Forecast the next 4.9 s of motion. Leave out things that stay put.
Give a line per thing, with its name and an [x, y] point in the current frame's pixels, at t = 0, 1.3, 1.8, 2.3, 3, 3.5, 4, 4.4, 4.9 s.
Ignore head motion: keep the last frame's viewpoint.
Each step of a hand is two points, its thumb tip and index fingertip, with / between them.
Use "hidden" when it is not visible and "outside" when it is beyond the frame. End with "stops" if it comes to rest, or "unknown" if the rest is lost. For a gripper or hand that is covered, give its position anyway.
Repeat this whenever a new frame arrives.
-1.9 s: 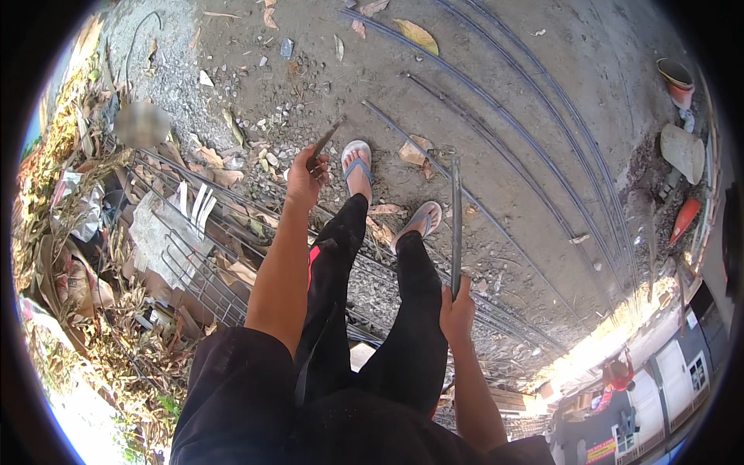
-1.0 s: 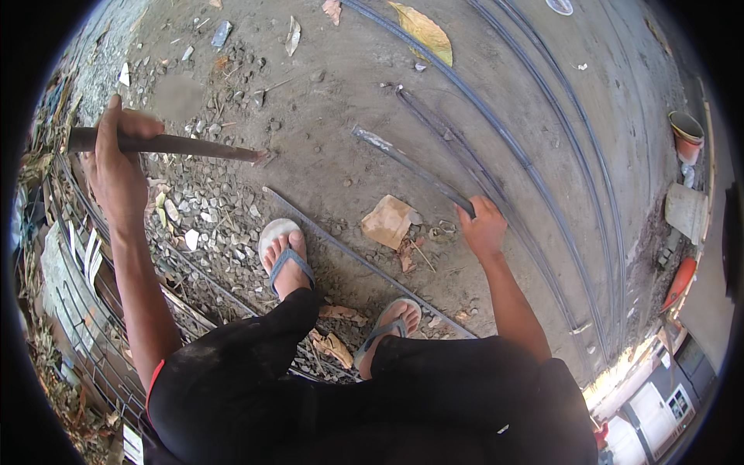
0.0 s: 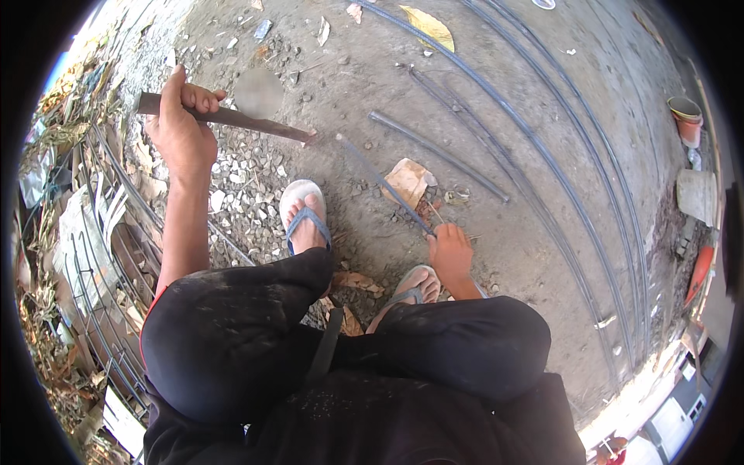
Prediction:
rusty rebar bending tool: [232, 117] [292, 141] [296, 143] [281, 136] [278, 124] [287, 113] [286, 100] [288, 104] [285, 108]
long steel rebar rod: [428, 232] [433, 225] [432, 218] [426, 215] [425, 212] [419, 207] stops
left hand: [178, 71]/[182, 100] [257, 112]/[242, 155] [248, 115]/[238, 161] [226, 105]/[225, 152] [224, 77]/[220, 118] [249, 63]/[244, 108] [248, 40]/[242, 79] [243, 50]/[237, 90] [233, 58]/[231, 97]

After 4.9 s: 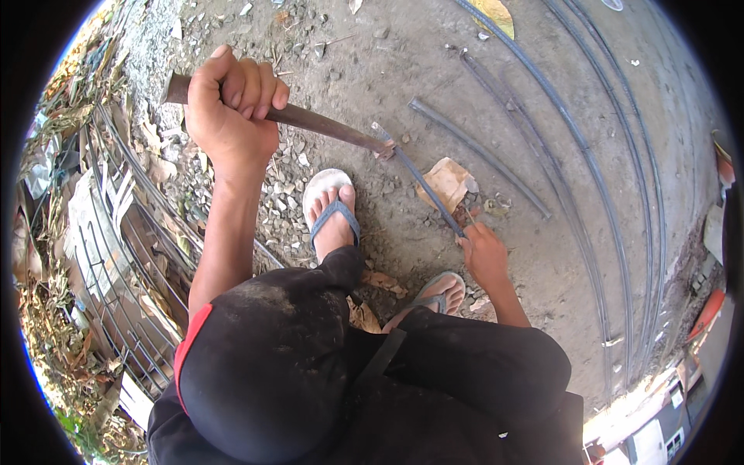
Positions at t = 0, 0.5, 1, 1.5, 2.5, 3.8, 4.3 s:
rusty rebar bending tool: [299, 117] [307, 99] [281, 82] [258, 74] [290, 82] [284, 100] [216, 58]
short grey metal pipe: [485, 153] [485, 153] [485, 153] [485, 153] [477, 75] [314, 73] [367, 118]
long steel rebar rod: [459, 232] [456, 233] [418, 200] stops
left hand: [219, 52]/[223, 107] [205, 9]/[216, 38] [240, 22]/[267, 55] [266, 46]/[304, 61] [179, 3]/[218, 11] [190, 30]/[214, 46] [200, 19]/[236, 32]
right hand: [463, 241]/[468, 236] [462, 242]/[468, 236] [511, 232]/[520, 226] [540, 214]/[542, 212] outside [230, 31]/[250, 29] [228, 38]/[247, 33]

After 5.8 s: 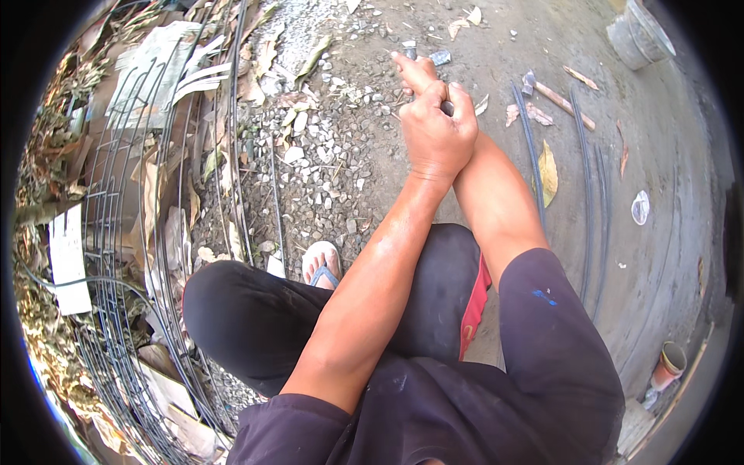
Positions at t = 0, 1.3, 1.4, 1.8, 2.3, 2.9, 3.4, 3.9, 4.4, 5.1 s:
rusty rebar bending tool: [446, 108] [476, 116] [488, 120] [472, 116] [436, 164] [395, 221] [402, 213] [425, 235] [383, 265] [329, 204]
short grey metal pipe: hidden [493, 91] [511, 119] [488, 255] [450, 243] [429, 262] [424, 263] [430, 297] [515, 308] [374, 373]
left hand: [452, 85]/[445, 113] [494, 97]/[483, 115] [501, 103]/[491, 120] [494, 101]/[480, 124] [436, 117]/[428, 123] [408, 194]/[410, 207] [402, 228]/[407, 235] [425, 246]/[430, 259] [367, 303]/[348, 295] [301, 226]/[288, 240]
right hand: [399, 71]/[397, 63] [518, 74]/[474, 84] [556, 100]/[505, 82] [587, 305]/[513, 296] [434, 263]/[444, 216] [424, 295]/[436, 290] [409, 314]/[425, 317] [422, 345]/[435, 343] [489, 330]/[484, 346] [359, 372]/[349, 378]

